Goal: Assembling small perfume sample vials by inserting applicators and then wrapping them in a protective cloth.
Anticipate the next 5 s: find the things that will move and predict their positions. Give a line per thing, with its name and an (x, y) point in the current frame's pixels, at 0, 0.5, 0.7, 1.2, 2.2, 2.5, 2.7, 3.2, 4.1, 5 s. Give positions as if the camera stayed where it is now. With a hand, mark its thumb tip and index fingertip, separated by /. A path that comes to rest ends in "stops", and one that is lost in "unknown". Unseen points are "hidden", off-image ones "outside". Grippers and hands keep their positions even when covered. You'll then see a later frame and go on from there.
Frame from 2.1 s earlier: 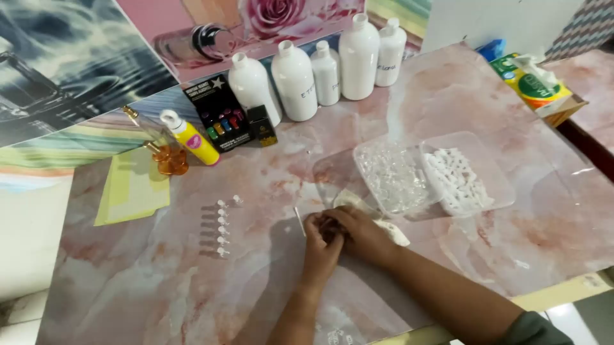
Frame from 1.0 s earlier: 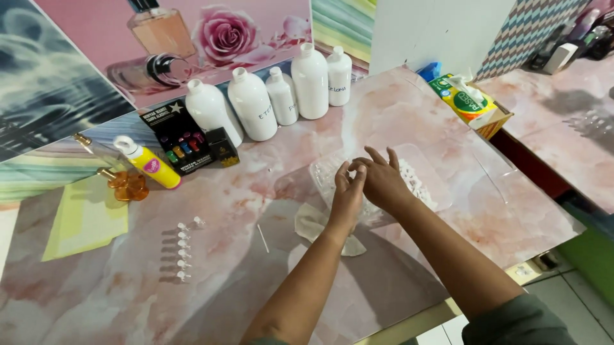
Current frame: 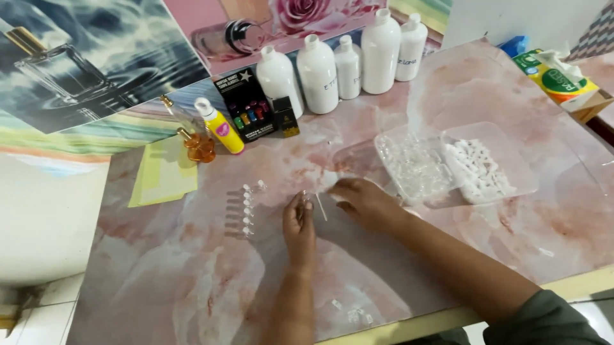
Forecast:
small clear glass vial: (306, 197) (314, 204) (325, 208) (335, 212) (325, 207) (329, 209) (333, 212) (334, 208) (330, 210) (326, 214)
thin white cotton swab: (321, 206) (335, 201) (340, 199) (345, 204) (338, 199) (342, 202) (344, 206) (344, 203) (340, 206) (338, 210)
left hand: (309, 204)/(301, 192) (320, 206)/(313, 195) (331, 214)/(326, 201) (342, 220)/(337, 206) (330, 212)/(324, 196) (327, 209)/(327, 197) (324, 212)/(329, 203) (337, 214)/(332, 201) stops
right hand: (336, 203)/(329, 191) (336, 210)/(332, 209) (351, 201)/(345, 194) (347, 208)/(341, 197) (347, 190)/(345, 195) (349, 189)/(347, 198) (349, 202)/(346, 196) (352, 200)/(349, 195) (348, 204)/(344, 199) (346, 205)/(345, 200)

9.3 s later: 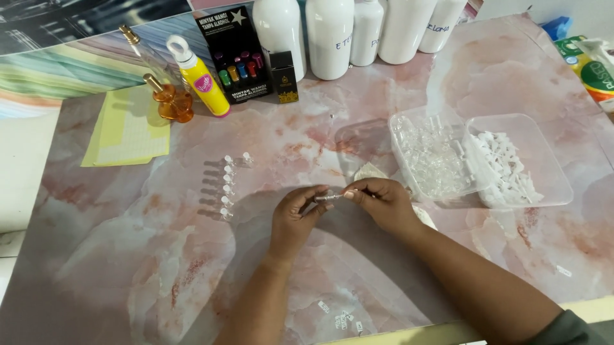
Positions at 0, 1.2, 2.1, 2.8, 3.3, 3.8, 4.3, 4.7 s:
left hand: (336, 203)/(328, 184) (344, 214)/(336, 195) (338, 207)/(335, 193) (338, 206)/(334, 191) (334, 205)/(328, 185) (340, 209)/(336, 194) (337, 205)/(332, 188) (337, 205)/(332, 187)
right hand: (346, 192)/(345, 193) (353, 188)/(357, 187) (350, 184)/(346, 185) (347, 199)/(342, 191) (343, 187)/(340, 184) (350, 192)/(349, 187) stops

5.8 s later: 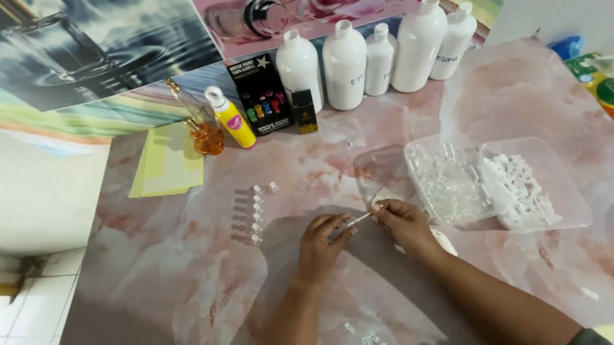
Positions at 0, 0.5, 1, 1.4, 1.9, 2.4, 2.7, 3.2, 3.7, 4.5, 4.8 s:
small clear glass vial: (349, 224) (350, 225) (351, 227) (353, 231) (350, 229) (352, 229) (354, 225) (354, 233) (342, 217) (334, 216) (333, 215)
thin white cotton swab: (362, 218) (376, 218) (374, 217) (370, 221) (367, 219) (375, 218) (377, 220) (376, 220) (377, 205) (366, 215) (366, 215)
cream wiping cloth: (408, 222) (408, 222) (408, 222) (408, 222) (408, 222) (408, 222) (408, 222) (408, 222) (408, 222) (408, 222) (389, 204)
left hand: (356, 229)/(349, 212) (357, 230)/(351, 220) (356, 230)/(351, 220) (357, 232)/(349, 225) (357, 230)/(345, 224) (360, 233)/(350, 221) (358, 231)/(355, 224) (344, 229)/(352, 231) (332, 223)/(340, 220) (333, 222)/(331, 212) (333, 220)/(330, 209)
right hand: (373, 204)/(374, 215) (375, 220)/(375, 215) (379, 220)/(377, 213) (370, 215)/(368, 221) (367, 220)/(366, 218) (374, 218)/(372, 212) (372, 221)/(368, 215) (376, 217)/(371, 214) (387, 193)/(378, 202) (376, 222)/(381, 200) (389, 217)/(385, 203)

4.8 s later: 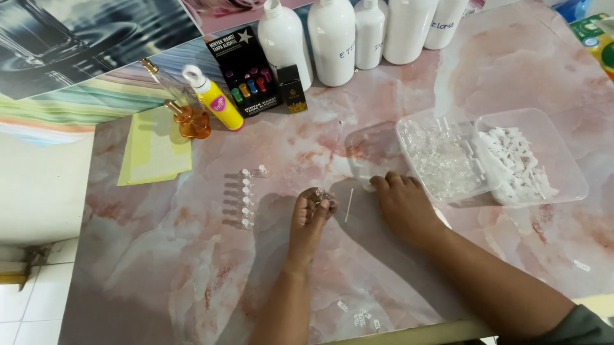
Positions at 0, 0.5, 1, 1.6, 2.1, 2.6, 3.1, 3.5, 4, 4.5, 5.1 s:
small clear glass vial: (323, 196) (339, 204) (343, 206) (342, 211) (349, 208) (349, 212) hidden hidden hidden hidden hidden
cream wiping cloth: (374, 185) (359, 198) (354, 203) (378, 237) (383, 227) (387, 234) (377, 227) (379, 239) (376, 240) (374, 241) (362, 239)
left hand: (324, 202)/(321, 191) (349, 215)/(334, 187) (350, 216)/(335, 189) (351, 221)/(337, 194) (353, 214)/(345, 194) (360, 224)/(348, 195) (350, 217)/(344, 193) (351, 218)/(349, 194) (347, 220)/(350, 194) (351, 225)/(355, 200) (342, 220)/(348, 198)
right hand: (381, 197)/(378, 182) (362, 204)/(352, 195) (357, 213)/(340, 203) (353, 207)/(342, 209) (349, 212)/(349, 206) (362, 191)/(343, 205) (345, 212)/(351, 202) (346, 221)/(349, 214) (350, 214)/(351, 213) (352, 213)/(348, 209) (341, 220)/(342, 213)

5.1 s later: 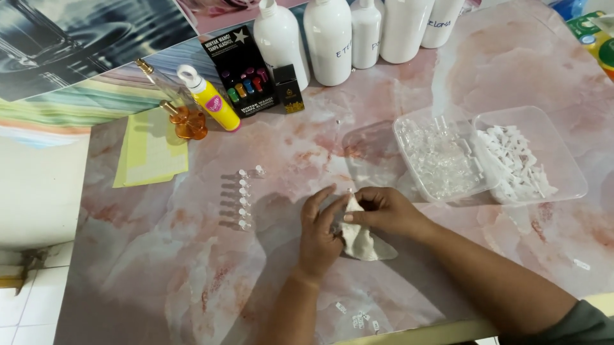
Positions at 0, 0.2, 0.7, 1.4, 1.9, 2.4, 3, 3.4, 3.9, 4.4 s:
cream wiping cloth: (363, 237) (365, 232) (365, 226) (376, 223) (403, 223) (396, 219) (386, 213) (379, 210) (390, 210) (390, 210)
left hand: (342, 218)/(348, 196) (340, 214)/(342, 194) (331, 209)/(335, 186) (357, 220)/(327, 183) (348, 208)/(330, 185) (340, 215)/(327, 184) (345, 218)/(335, 181) (363, 209)/(349, 180) (527, 132)/(530, 135) (555, 132)/(515, 144)
right hand: (341, 218)/(343, 211) (352, 207)/(348, 204) (351, 210)/(354, 197) (353, 200)/(351, 202) (373, 199)/(372, 187) (357, 207)/(336, 185) (362, 205)/(346, 183) (375, 196)/(367, 174) (514, 162)/(507, 153) (519, 165)/(514, 162)

